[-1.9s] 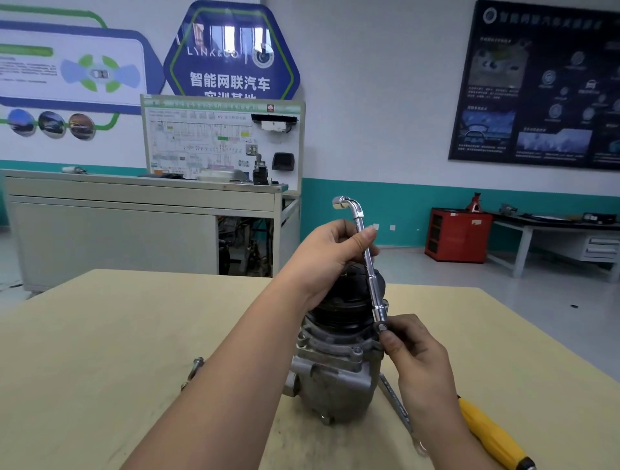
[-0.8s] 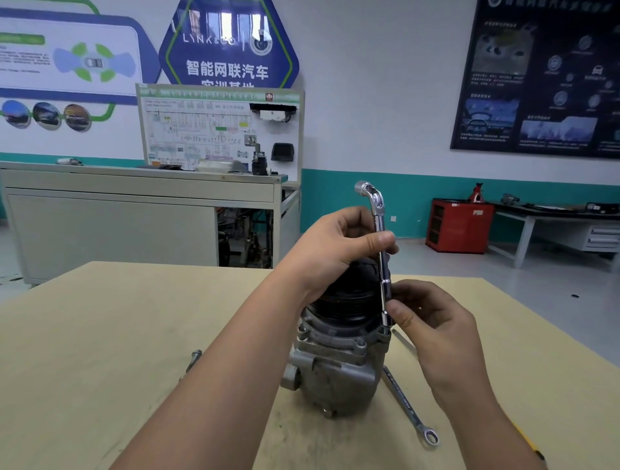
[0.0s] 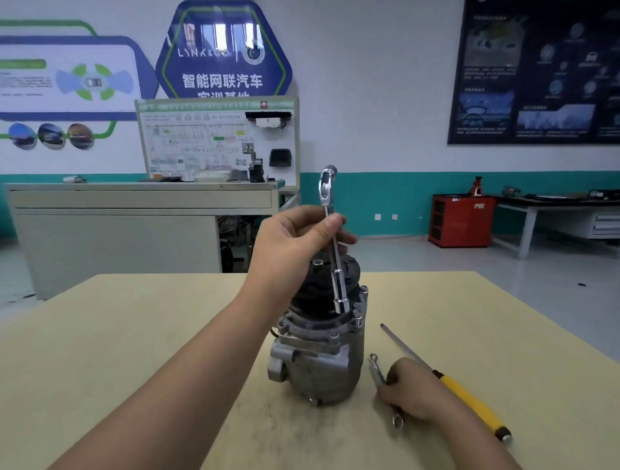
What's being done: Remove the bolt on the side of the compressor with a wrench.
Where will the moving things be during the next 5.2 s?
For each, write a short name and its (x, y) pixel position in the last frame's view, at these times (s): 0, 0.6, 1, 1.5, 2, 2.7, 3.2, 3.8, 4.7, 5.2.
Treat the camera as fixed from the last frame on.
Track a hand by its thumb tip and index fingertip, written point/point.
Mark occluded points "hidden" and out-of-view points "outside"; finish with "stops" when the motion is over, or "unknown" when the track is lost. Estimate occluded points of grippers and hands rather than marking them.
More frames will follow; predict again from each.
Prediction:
L-shaped chrome socket wrench: (333, 242) (406, 407) (377, 351) (400, 374) stops
offset double ring wrench: (385, 390) (460, 308) (435, 308) (442, 305) (439, 280) (397, 296) (375, 319) (364, 335) (377, 283) (356, 351)
silver flange bolt: (357, 321) (357, 321) (357, 321) (357, 321) (357, 321) (357, 321) (314, 316) stops
left hand: (339, 220)/(344, 220) (410, 364)/(411, 377) (390, 369)/(390, 351) (419, 377)/(418, 376) (350, 346)/(275, 288) (312, 341)/(278, 285) (328, 343)/(279, 284) (327, 344)/(278, 285) (323, 344)/(278, 285) (321, 348)/(275, 285)
right hand: (378, 380)/(398, 399) (449, 301)/(444, 313) (420, 303)/(414, 310) (428, 302)/(413, 304) (411, 277)/(405, 279) (365, 289)/(361, 295) (337, 306)/(333, 313) (325, 322)/(313, 324) (360, 287)/(347, 290) (327, 331)/(308, 332)

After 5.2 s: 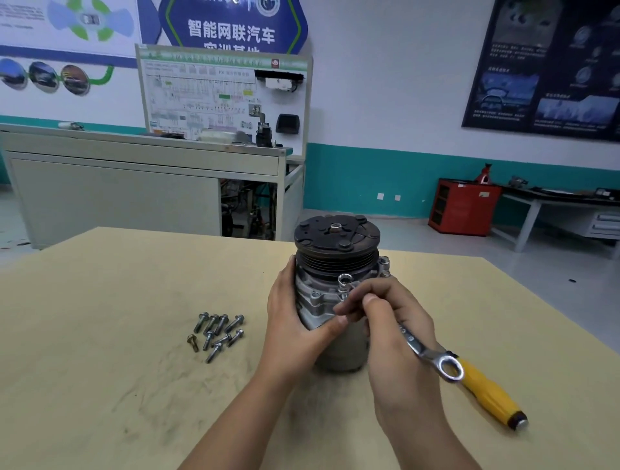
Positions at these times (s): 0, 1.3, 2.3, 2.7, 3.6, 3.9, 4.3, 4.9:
offset double ring wrench: (399, 328) (412, 257) (416, 303) (410, 273) (398, 324) (389, 331) (419, 305) (440, 258)
left hand: (346, 320)/(299, 252) (350, 314)/(300, 252) (350, 314)/(298, 254) (349, 315)/(297, 254) (346, 323)/(275, 254) (346, 319)/(286, 261) (348, 312)/(288, 262) (349, 302)/(280, 258)
right hand: (364, 304)/(343, 304) (392, 254)/(393, 263) (382, 288)/(363, 296) (387, 270)/(387, 278) (362, 302)/(342, 304) (355, 306)/(330, 299) (382, 289)/(366, 297) (417, 255)/(419, 263)

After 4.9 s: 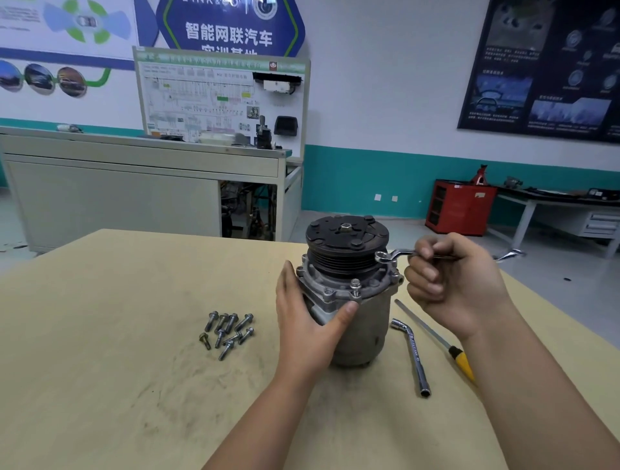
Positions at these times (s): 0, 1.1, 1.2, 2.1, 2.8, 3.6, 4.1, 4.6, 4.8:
L-shaped chrome socket wrench: (416, 356) (416, 356) (416, 356) (416, 356) (411, 344) (421, 334) (425, 288) (404, 279) (402, 270)
offset double ring wrench: (449, 256) (444, 344) (442, 348) (445, 363) (435, 360) stops
silver flange bolt: (356, 287) (291, 265) hidden hidden (207, 357) stops
left hand: (360, 299)/(291, 258) (297, 263)/(300, 269) (270, 271)/(277, 283) (211, 332)/(189, 355) (370, 309)/(314, 257) (324, 297)/(305, 257) (333, 296)/(294, 257) (346, 302)/(296, 254) (347, 301)/(296, 255)
right hand: (426, 253)/(429, 260) (424, 329)/(439, 366) (424, 338)/(444, 370) (439, 349)/(447, 358) (406, 348)/(418, 341) (418, 347)/(427, 364) (424, 304)/(423, 312) (402, 279)/(407, 297) (400, 266)/(402, 286)

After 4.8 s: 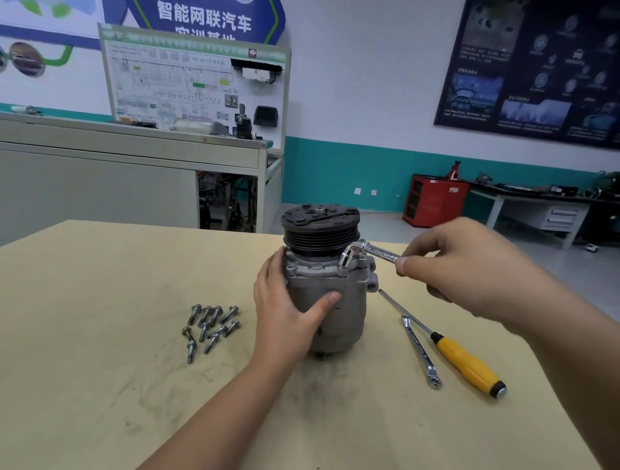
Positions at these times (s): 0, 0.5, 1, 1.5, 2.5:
L-shaped chrome socket wrench: (393, 258) (380, 244) (378, 245) (378, 245) (373, 251)
right hand: (391, 254)/(394, 273) (390, 236)/(404, 252) (381, 238)/(394, 254) (371, 245)/(386, 251) (376, 242)/(354, 247)

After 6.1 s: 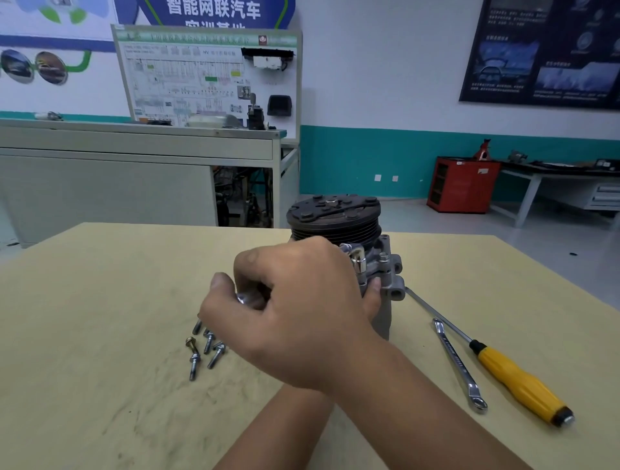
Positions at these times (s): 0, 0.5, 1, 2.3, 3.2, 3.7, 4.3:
L-shaped chrome socket wrench: (349, 252) (376, 252) (407, 253) (421, 232) (447, 130) (375, 147) (367, 177)

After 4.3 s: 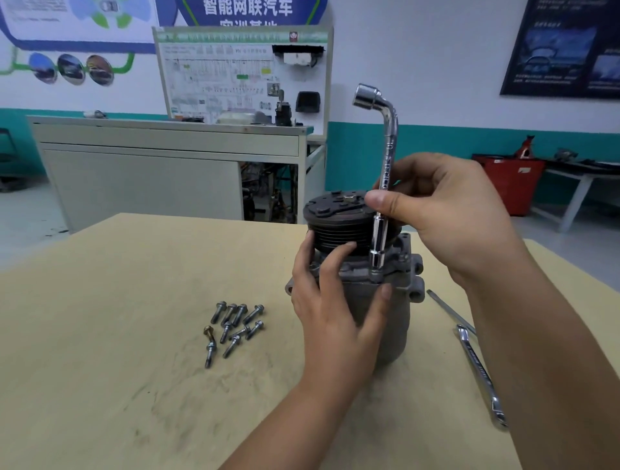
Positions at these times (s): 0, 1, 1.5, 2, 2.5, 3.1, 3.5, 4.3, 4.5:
L-shaped chrome socket wrench: (387, 172) (370, 182) (365, 178) (371, 177) (372, 180) (375, 177) stops
left hand: (390, 285)/(359, 242) (371, 168)/(388, 173) (389, 182)/(367, 186) (375, 187)/(392, 187) (387, 187)/(384, 196) (380, 178)/(396, 184) (381, 183)/(384, 195) (377, 176)/(402, 180) (371, 178)/(395, 188)
right hand: (357, 193)/(371, 189) (360, 204)/(358, 200) (361, 220)/(368, 211) (368, 210)/(359, 200) (375, 212)/(355, 206) (371, 217)/(361, 213) (374, 211)/(352, 203) (376, 207)/(357, 193) (376, 208)/(356, 193)

